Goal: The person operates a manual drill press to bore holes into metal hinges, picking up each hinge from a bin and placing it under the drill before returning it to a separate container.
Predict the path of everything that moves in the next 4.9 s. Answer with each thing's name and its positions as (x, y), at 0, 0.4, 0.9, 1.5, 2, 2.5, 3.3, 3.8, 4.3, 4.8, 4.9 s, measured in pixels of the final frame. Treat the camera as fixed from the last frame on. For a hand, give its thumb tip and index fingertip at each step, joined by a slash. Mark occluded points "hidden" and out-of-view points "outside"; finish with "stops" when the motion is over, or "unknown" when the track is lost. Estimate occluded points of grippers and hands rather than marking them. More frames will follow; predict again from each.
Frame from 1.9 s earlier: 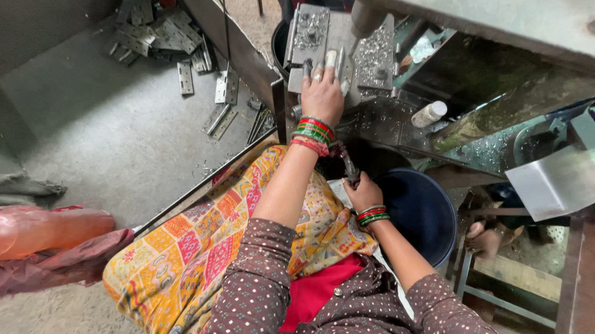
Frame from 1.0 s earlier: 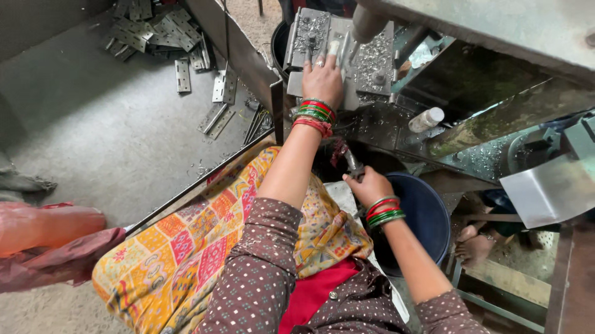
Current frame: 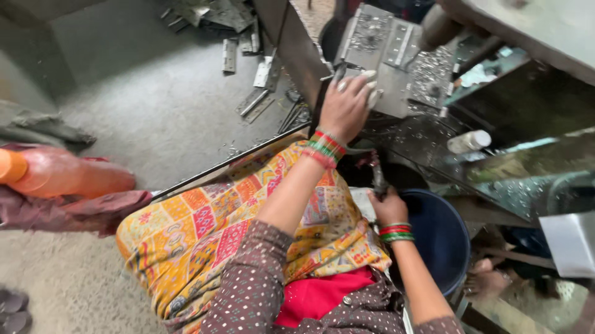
cloth-wrapped drill press lever: (381, 187) (393, 188) (396, 189) (396, 187) (394, 188) (391, 182) (396, 177) (383, 184) (379, 189) stops
steel butt hinge: (402, 46) (402, 46) (402, 46) (402, 46) (402, 46) (402, 46) (402, 46) (405, 29) (407, 20) hidden hidden
steel butt hinge: (255, 104) (255, 104) (244, 139) (243, 140) (254, 137) (370, 51) (399, 80) (399, 68) (400, 60) (401, 51) (402, 52)
left hand: (369, 100)/(372, 87) (259, 114)/(257, 110) (238, 136)/(233, 127) (240, 127)/(222, 111) (254, 139)/(251, 124) (358, 62)/(338, 30) (386, 105)/(387, 92) (387, 94)/(384, 88) (390, 84)/(386, 81) (388, 77)/(385, 76) (391, 79)/(384, 78)
right hand: (368, 191)/(383, 191) (378, 190)/(392, 196) (381, 190)/(395, 198) (380, 189)/(394, 198) (378, 190)/(395, 195) (377, 184)/(393, 188) (381, 179)/(397, 183) (371, 185)/(385, 189) (366, 189)/(381, 192) (371, 187)/(385, 191) (368, 190)/(380, 194)

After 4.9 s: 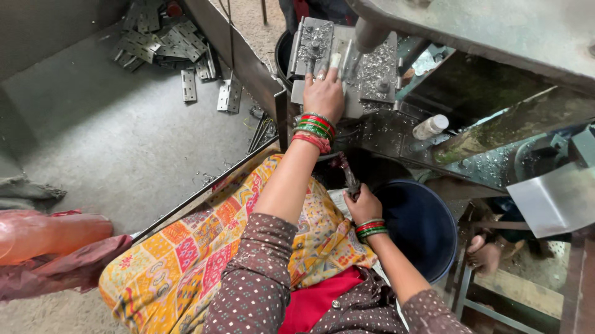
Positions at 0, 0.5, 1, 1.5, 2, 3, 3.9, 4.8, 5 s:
cloth-wrapped drill press lever: (354, 188) (354, 186) (362, 175) (360, 177) (362, 177) (354, 184) (358, 178) (358, 186) (368, 183)
steel butt hinge: (345, 58) (347, 43) (345, 90) (340, 85) (347, 94) (342, 76) (344, 56) (342, 47) (347, 57)
left hand: (342, 83)/(337, 83) (341, 77)/(341, 75) (339, 125)/(339, 118) (350, 85)/(350, 83) (341, 119)/(339, 102) (339, 100)/(335, 93) (340, 83)/(338, 79) (339, 95)/(339, 93) (307, 92)/(300, 71)
right hand: (343, 191)/(356, 193) (342, 188)/(356, 189) (349, 181)/(365, 181) (347, 182)/(363, 184) (348, 182)/(364, 182) (343, 187)/(356, 188) (347, 184)/(362, 186) (347, 191)/(359, 189) (356, 189)/(373, 189)

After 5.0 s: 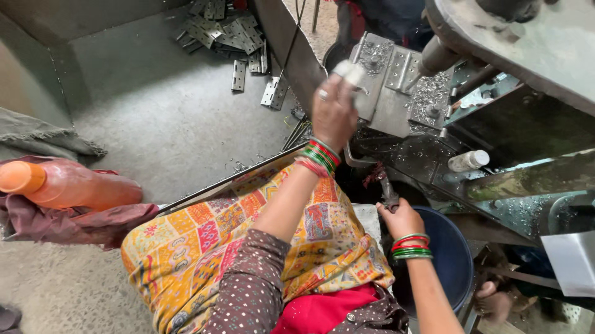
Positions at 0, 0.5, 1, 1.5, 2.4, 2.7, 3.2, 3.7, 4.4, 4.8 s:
cloth-wrapped drill press lever: (391, 201) (396, 206) (407, 210) stops
bent wire hook: (296, 35) (300, 3) (268, 120) (247, 67) (190, 68) (173, 91) (200, 41) (198, 107) (234, 41) (217, 82)
pile of steel hinges: (223, 32) (223, 32) (223, 32) (223, 32) (220, 72) (223, 109) (234, 115) (218, 115) (205, 130) (220, 120)
left hand: (356, 101)/(355, 80) (292, 2)/outside (242, 220)/(253, 201) (237, 136)/(233, 123) (190, 114)/(187, 105) (173, 156)/(168, 142) (207, 54)/(203, 51) (189, 168)/(186, 152) (234, 77)/(232, 75) (208, 133)/(207, 121)
right hand: (378, 205)/(394, 209) (381, 208)/(405, 204) (262, 123)/(254, 119) (236, 82)/(234, 83) (245, 147)/(245, 141) (291, 185)/(288, 180) (289, 165)/(290, 165) (282, 167)/(283, 168) (287, 162)/(289, 164) (282, 164)/(285, 164)

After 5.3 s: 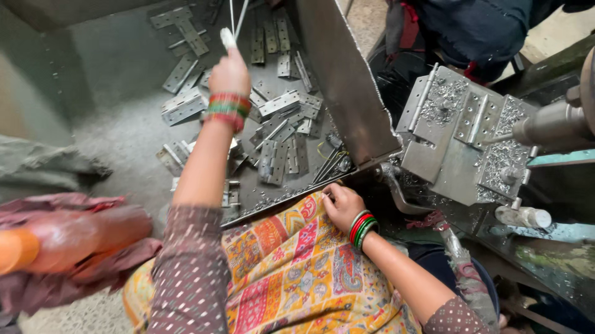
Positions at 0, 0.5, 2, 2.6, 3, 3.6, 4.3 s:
bent wire hook: (237, 14) (249, 20) (156, 137) (150, 11) (160, 124) (231, 27) (214, 85)
small red bottle: hidden hidden (182, 147) (169, 148) (162, 149) stops
pile of steel hinges: (251, 125) (251, 125) (228, 142) (239, 139) (227, 139) (219, 135) (219, 135)
left hand: (234, 62)/(229, 52) (244, 57)/(240, 52) (136, 203)/(136, 189) (171, 45)/(168, 49) (153, 178)/(149, 170) (241, 56)/(239, 58) (199, 166)/(197, 154)

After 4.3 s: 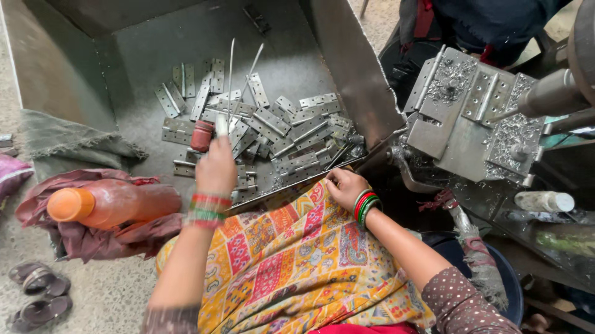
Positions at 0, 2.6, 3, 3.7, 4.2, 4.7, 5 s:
bent wire hook: (237, 82) (245, 115) (204, 157) (247, 129) (256, 117) (253, 125) (252, 114)
small red bottle: (202, 136) (202, 136) (202, 136) (202, 136) (187, 137) (138, 160) (123, 143)
left hand: (224, 152)/(223, 142) (261, 187)/(248, 165) (243, 211)/(223, 193) (266, 189)/(261, 176) (271, 188)/(270, 180) (278, 190)/(277, 176) (277, 190)/(275, 173)
right hand: (328, 180)/(330, 177) (283, 276)/(281, 266) (310, 295)/(318, 278) (204, 253)/(196, 231) (183, 147)/(191, 123) (141, 167)/(132, 153) (142, 189)/(124, 168)

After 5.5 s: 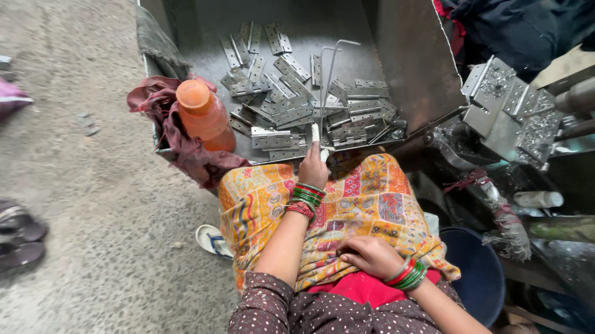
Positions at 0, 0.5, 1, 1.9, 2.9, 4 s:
steel butt hinge: hidden hidden hidden hidden (308, 113) (484, 114)
bent wire hook: (326, 82) (130, 31) (307, 2) (404, 60) stops
left hand: (319, 159)/(317, 138) (194, 126)/(174, 100) (282, 87)/(281, 62) (356, 93)/(355, 81) (306, 114)/(307, 104) (464, 130)/(470, 113)
right hand: (343, 254)/(340, 245) (339, 245)/(337, 241) (330, 248)/(330, 241) (313, 218)/(304, 218) (311, 214)/(303, 215) (317, 231)/(313, 224)

